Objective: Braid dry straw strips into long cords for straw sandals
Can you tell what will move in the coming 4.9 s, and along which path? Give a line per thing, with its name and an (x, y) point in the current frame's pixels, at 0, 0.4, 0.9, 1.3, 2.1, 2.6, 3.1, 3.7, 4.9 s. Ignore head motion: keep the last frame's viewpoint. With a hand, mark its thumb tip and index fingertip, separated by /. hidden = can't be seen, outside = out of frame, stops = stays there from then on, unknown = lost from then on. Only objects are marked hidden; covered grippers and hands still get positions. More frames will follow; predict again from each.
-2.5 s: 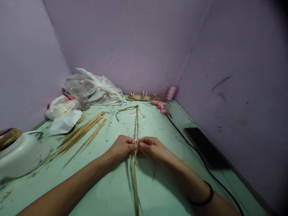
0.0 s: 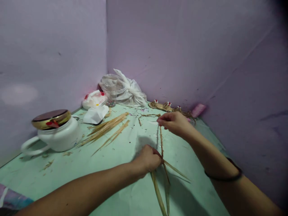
braided straw cord: (161, 139) (158, 126) (160, 140) (160, 136) (167, 138) stops
dry straw strip: (112, 137) (113, 137) (125, 133) (143, 122) (184, 179) (187, 179) (166, 164) (166, 192) (148, 182)
left hand: (162, 162)/(164, 163) (162, 162)/(163, 161) (161, 163)/(163, 163) (163, 163)/(166, 164) (168, 160)/(164, 163) (167, 160)/(163, 164) stops
right hand: (159, 123)/(158, 124) (127, 126)/(129, 126) (134, 112)/(135, 112) (148, 101)/(149, 99) (166, 157)/(166, 156) (166, 161)/(164, 165) (167, 163)/(165, 165) (165, 165)/(168, 161) (166, 160)/(167, 165)

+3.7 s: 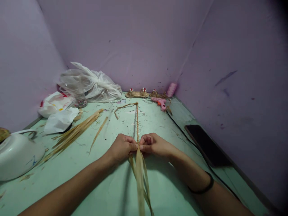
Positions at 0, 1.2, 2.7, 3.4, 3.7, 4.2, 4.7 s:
dry straw strip: (140, 177) (123, 175) hidden hidden hidden hidden hidden
left hand: (138, 148)/(136, 151) (139, 148)/(138, 153) (140, 167)/(140, 170) (138, 152)/(137, 155) (138, 153)/(140, 156) (141, 152)/(139, 153) (141, 151)/(138, 155)
right hand: (137, 152)/(142, 147) (140, 147)/(141, 151) (137, 149)/(140, 149) (141, 149)/(142, 150) (144, 154)/(144, 158) (147, 144)/(147, 149) (141, 152)/(143, 151)

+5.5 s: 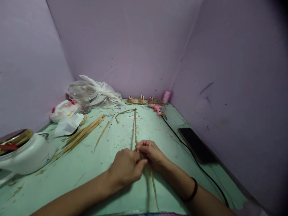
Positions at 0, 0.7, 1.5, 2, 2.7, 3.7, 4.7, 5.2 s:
left hand: (141, 156)/(138, 160) (133, 152)/(132, 156) (138, 144)/(135, 147) (138, 142)/(135, 148) (135, 154)/(136, 157) (135, 149)/(134, 152) (138, 149)/(137, 151) (137, 153)/(135, 162)
right hand: (136, 149)/(139, 148) (136, 153)/(136, 151) (139, 152)/(138, 153) (137, 139)/(137, 143) (136, 142)/(137, 145) (139, 148)/(136, 150) (139, 143)/(138, 146) (137, 149)/(138, 150)

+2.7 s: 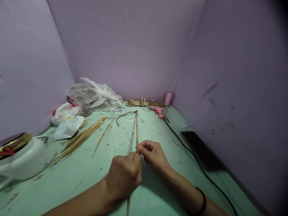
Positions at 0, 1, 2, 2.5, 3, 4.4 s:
left hand: (136, 159)/(137, 163) (135, 154)/(135, 157) (138, 154)/(137, 157) (137, 159)/(135, 168) (137, 149)/(136, 151) (140, 151)/(136, 150)
right hand: (137, 147)/(138, 150) (140, 153)/(136, 155) (140, 148)/(139, 151) (138, 154)/(139, 155) (136, 151)/(139, 154) (135, 155)/(138, 153)

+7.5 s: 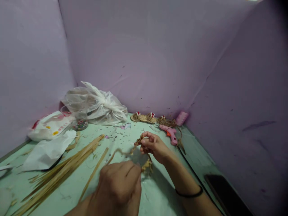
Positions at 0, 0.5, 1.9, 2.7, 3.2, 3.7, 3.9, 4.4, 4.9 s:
braided straw cord: (148, 160) (147, 158) (146, 161) (144, 169) (145, 171) (152, 154) (137, 139) (129, 141) (133, 140)
left hand: (137, 178)/(139, 185) (134, 161)/(134, 169) (134, 163)/(132, 170) (134, 176)/(133, 183) (136, 179)/(135, 186) (121, 151)/(125, 154) (102, 129)/(103, 126) (104, 127)/(105, 126) (111, 139)/(114, 140)
right hand: (141, 141)/(143, 138) (136, 146)/(137, 143) (140, 143)/(138, 149) (136, 153)/(137, 145) (139, 147)/(145, 143) (162, 132)/(166, 131) (161, 139)/(162, 138) (136, 155)/(131, 155) (134, 149)/(136, 151)

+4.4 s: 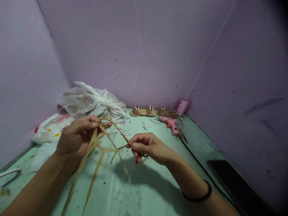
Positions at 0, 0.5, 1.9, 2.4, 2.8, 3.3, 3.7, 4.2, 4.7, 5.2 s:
braided straw cord: (123, 136) (129, 134) (124, 146) (127, 144) (126, 143) (129, 141) (131, 140) (139, 137) stops
left hand: (97, 124)/(98, 123) (103, 135)/(106, 136) (117, 140)/(117, 145) (120, 140)/(120, 144) (121, 143)/(123, 145) (124, 146)/(126, 149) (127, 147)/(127, 152) (139, 134)/(140, 136) (143, 127)/(142, 127) (143, 126)/(140, 128)
right hand: (132, 148)/(128, 149) (133, 143)/(134, 144) (125, 149)/(128, 150) (126, 145)/(132, 148) (126, 145)/(124, 146) (131, 148)/(131, 150) (135, 140)/(136, 142) (145, 126)/(144, 128) (145, 122)/(144, 124) (144, 122)/(144, 122)

